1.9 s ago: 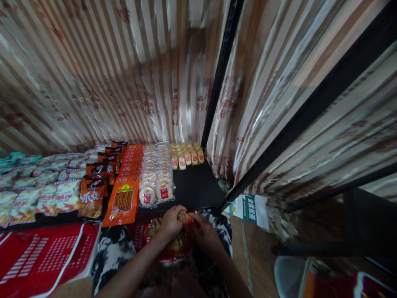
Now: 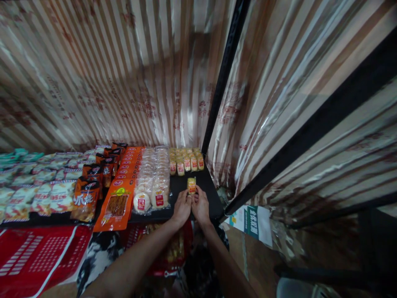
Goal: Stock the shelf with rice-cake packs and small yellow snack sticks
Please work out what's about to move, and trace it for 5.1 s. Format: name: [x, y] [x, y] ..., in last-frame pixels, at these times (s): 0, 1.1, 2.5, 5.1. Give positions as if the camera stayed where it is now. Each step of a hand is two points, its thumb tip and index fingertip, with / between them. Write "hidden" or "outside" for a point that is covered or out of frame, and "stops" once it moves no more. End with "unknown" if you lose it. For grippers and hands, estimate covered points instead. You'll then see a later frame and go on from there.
small yellow snack pack with red label: [192, 186] [190, 171] [187, 167] [187, 167]
left hand: [188, 196]/[190, 190] [189, 178]/[187, 173] [189, 178]/[187, 176] [170, 240]/[171, 239]
right hand: [193, 195]/[194, 185] [191, 178]/[192, 169] [190, 178]/[188, 169] unknown

